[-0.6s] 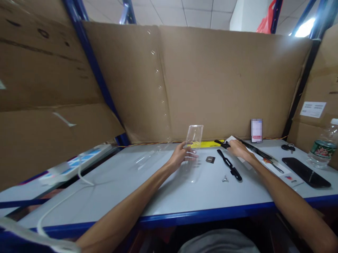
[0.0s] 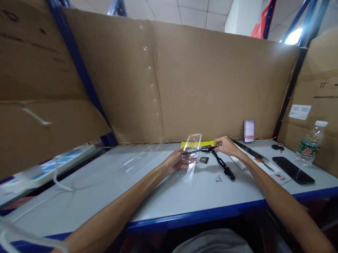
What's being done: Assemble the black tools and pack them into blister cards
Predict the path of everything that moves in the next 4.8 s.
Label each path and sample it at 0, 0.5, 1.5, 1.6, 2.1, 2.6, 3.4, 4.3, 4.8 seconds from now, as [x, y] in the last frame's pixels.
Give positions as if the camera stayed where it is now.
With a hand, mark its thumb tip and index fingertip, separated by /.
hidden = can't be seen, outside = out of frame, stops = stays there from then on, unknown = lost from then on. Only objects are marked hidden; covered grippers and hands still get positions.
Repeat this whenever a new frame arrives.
assembled black spokeshave: [206, 149] [209, 153] [208, 156] [208, 158] [202, 160] [198, 161] [183, 152] stops
clear plastic blister shell: [191, 154] [199, 160] [199, 169] [200, 171] [197, 172] [195, 170] [185, 157] stops
white printed backing card: [237, 157] [238, 155] [242, 153] [242, 152] [234, 150] stops
left hand: [189, 151]/[192, 149] [199, 155]/[202, 154] [204, 156]/[207, 154] [205, 157]/[208, 154] [206, 156]/[209, 157] [203, 160]/[205, 159] [183, 147]/[187, 148] [180, 146]/[185, 147] [179, 144]/[185, 147]
right hand: [214, 149]/[214, 149] [212, 139]/[218, 147] [212, 141]/[217, 148] [212, 143]/[215, 150] [213, 136]/[211, 139] [225, 129]/[224, 131] [215, 162]/[222, 163] [213, 150]/[215, 150] [205, 163]/[205, 156]

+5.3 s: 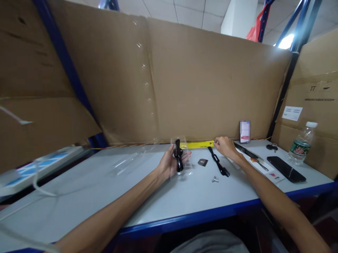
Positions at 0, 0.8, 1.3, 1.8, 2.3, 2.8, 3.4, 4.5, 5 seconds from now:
assembled black spokeshave: [178, 153] [176, 152] [178, 153] [178, 152] [176, 151] [174, 151] [175, 152] [174, 150] [169, 144]
clear plastic blister shell: [181, 157] [177, 157] [179, 158] [180, 156] [179, 155] [176, 154] [177, 154] [176, 151] [172, 142]
white printed backing card: [261, 165] [261, 165] [262, 166] [263, 164] [293, 155] [202, 207] [202, 208] [187, 203] [174, 174]
right hand: [215, 143]/[215, 144] [234, 130]/[232, 130] [262, 172]/[266, 166] [265, 167]/[267, 166] [303, 168]/[298, 161] [233, 213]/[229, 200] [229, 222]/[222, 212] [206, 217]/[205, 215] [185, 178]/[188, 183]

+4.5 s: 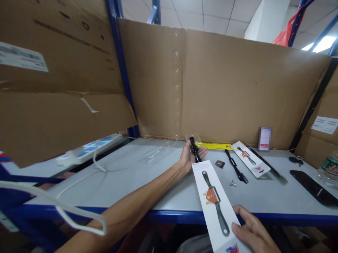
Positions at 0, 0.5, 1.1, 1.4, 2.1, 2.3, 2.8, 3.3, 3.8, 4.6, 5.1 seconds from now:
assembled black spokeshave: [195, 149] [191, 142] hidden hidden hidden hidden hidden hidden hidden hidden hidden
clear plastic blister shell: [196, 150] [193, 141] hidden hidden hidden hidden hidden hidden hidden hidden hidden
white printed backing card: [215, 200] [202, 171] [199, 157] [196, 151] [195, 148] [194, 149] [193, 148] [208, 154] [296, 167] [280, 170] [292, 172]
clear plastic blister shell: [157, 152] [157, 152] [157, 152] [157, 152] [157, 152] [157, 152] [157, 152] [157, 152] [157, 152] [157, 152] [167, 150]
left hand: [191, 141]/[199, 144] [190, 141]/[203, 145] [191, 140]/[203, 144] [192, 140]/[204, 144] [191, 140]/[201, 143] [191, 143]/[199, 144] [189, 142]/[197, 142] [204, 145]/[212, 149] [218, 152]/[221, 157] [198, 141]/[197, 143] [165, 148]/[164, 145]
right hand: [229, 218]/[224, 217] [209, 176]/[208, 182] [204, 170]/[203, 184] [200, 160]/[200, 175] [202, 161]/[195, 171] [203, 162]/[196, 170] [201, 163]/[198, 172] [204, 157]/[205, 159] [298, 172]/[297, 174] [283, 161]/[284, 162] [237, 138]/[240, 145]

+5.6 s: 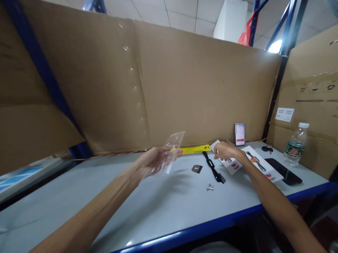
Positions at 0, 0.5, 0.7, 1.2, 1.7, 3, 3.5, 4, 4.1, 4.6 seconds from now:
clear plastic blister shell: [169, 153] [178, 161] [176, 158] [177, 160] [176, 161] [178, 162] [177, 162] [176, 167] [171, 169] hidden
black spokeshave body: [212, 165] [212, 165] [212, 165] [212, 165] [212, 165] [212, 165] [212, 165] [212, 165] [214, 167] [201, 154]
left hand: [171, 150]/[176, 146] [180, 152]/[181, 148] [178, 149]/[180, 145] [179, 154]/[182, 148] [178, 155]/[181, 150] [180, 158]/[184, 152] [178, 158]/[182, 151] [178, 158]/[180, 155] [174, 158]/[174, 151] [178, 148]/[177, 143]
right hand: [215, 159]/[219, 160] [214, 159]/[218, 160] [213, 158]/[216, 158] [207, 158]/[205, 159] [201, 158]/[202, 157] [208, 160]/[211, 158] [208, 159]/[211, 157] [203, 163]/[209, 159] [206, 165]/[210, 162] [203, 150]/[201, 155]

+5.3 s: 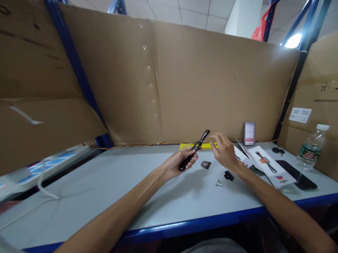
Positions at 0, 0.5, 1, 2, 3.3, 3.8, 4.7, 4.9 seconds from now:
black spokeshave body: [195, 149] [191, 147] [192, 148] [195, 150] [198, 153] [198, 158] [205, 166] [205, 166]
square metal blade: [206, 164] [206, 165] [213, 164] [200, 152] [199, 154] [200, 157] [208, 165] [208, 165]
small black cap plate: [229, 176] [229, 176] [229, 176] [229, 176] [229, 176] [226, 174] [212, 157] [213, 157]
left hand: [197, 152]/[198, 150] [194, 146]/[196, 151] [194, 150]/[198, 153] [202, 154]/[199, 161] [203, 155]/[199, 160] [201, 160]/[200, 163] [206, 169]/[207, 172] [207, 169]/[207, 173]
right hand: [212, 142]/[207, 140] [203, 168]/[208, 163] [212, 164]/[211, 164] [201, 153]/[204, 156] [212, 151]/[215, 155] [223, 182]/[224, 175] [211, 155]/[210, 151] [213, 154]/[208, 157]

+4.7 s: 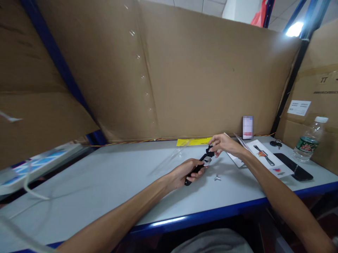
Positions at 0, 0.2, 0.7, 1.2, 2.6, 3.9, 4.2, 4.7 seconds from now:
small black cap plate: [210, 152] [212, 152] [206, 163] [203, 157] [201, 155] [202, 161] stops
small silver screws: [218, 178] [218, 178] [218, 178] [218, 178] [219, 174] [204, 158] stops
right hand: [209, 150]/[208, 146] [212, 149]/[206, 152] [204, 160]/[198, 162] [221, 174]/[218, 172] [222, 176]/[222, 177] [208, 157]/[201, 159] [209, 159]/[203, 162] [208, 157]/[200, 158]

